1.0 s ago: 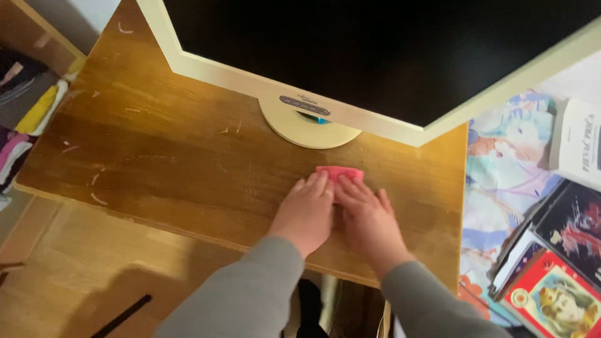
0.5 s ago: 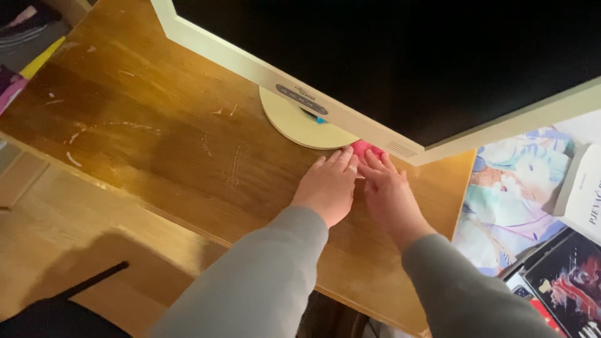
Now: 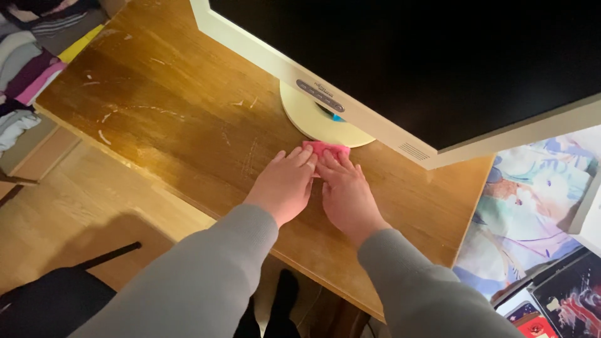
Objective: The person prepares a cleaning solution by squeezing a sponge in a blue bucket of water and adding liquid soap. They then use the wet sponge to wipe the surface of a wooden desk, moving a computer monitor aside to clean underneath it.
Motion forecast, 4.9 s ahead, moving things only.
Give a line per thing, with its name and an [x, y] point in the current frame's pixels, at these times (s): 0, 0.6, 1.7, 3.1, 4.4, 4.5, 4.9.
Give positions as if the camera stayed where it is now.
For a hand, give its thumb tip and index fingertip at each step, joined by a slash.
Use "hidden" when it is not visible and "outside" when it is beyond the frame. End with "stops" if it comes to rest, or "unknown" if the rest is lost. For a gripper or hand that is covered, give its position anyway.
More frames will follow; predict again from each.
pink sponge: [325, 155] [305, 217] [213, 185] [152, 151] [158, 29] [155, 30] [93, 58]
left hand: [311, 179]/[316, 156] [296, 232]/[300, 232] [218, 203]/[214, 202] [155, 168]/[162, 169] [147, 33]/[161, 37] [145, 42]/[158, 45] [91, 71]/[84, 68]
right hand: [331, 188]/[312, 162] [305, 232]/[304, 228] [239, 205]/[206, 194] [162, 162]/[143, 160] [169, 48]/[153, 33] [167, 51]/[149, 36] [92, 71]/[81, 61]

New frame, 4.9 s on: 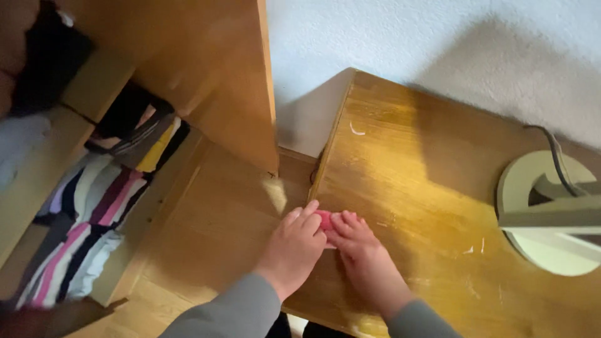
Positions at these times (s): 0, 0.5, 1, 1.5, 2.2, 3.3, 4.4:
pink sponge: [327, 224] [326, 210] [348, 141] [371, 88] [376, 142] [448, 146] [387, 234]
left hand: [327, 238]/[318, 236] [314, 219]/[320, 213] [337, 152]/[340, 154] [354, 94]/[359, 98] [362, 147]/[366, 145] [436, 151]/[439, 154] [364, 231]/[371, 236]
right hand: [340, 242]/[319, 232] [337, 235]/[319, 210] [356, 158]/[340, 143] [372, 101]/[363, 96] [375, 170]/[366, 148] [443, 172]/[439, 149] [379, 258]/[375, 237]

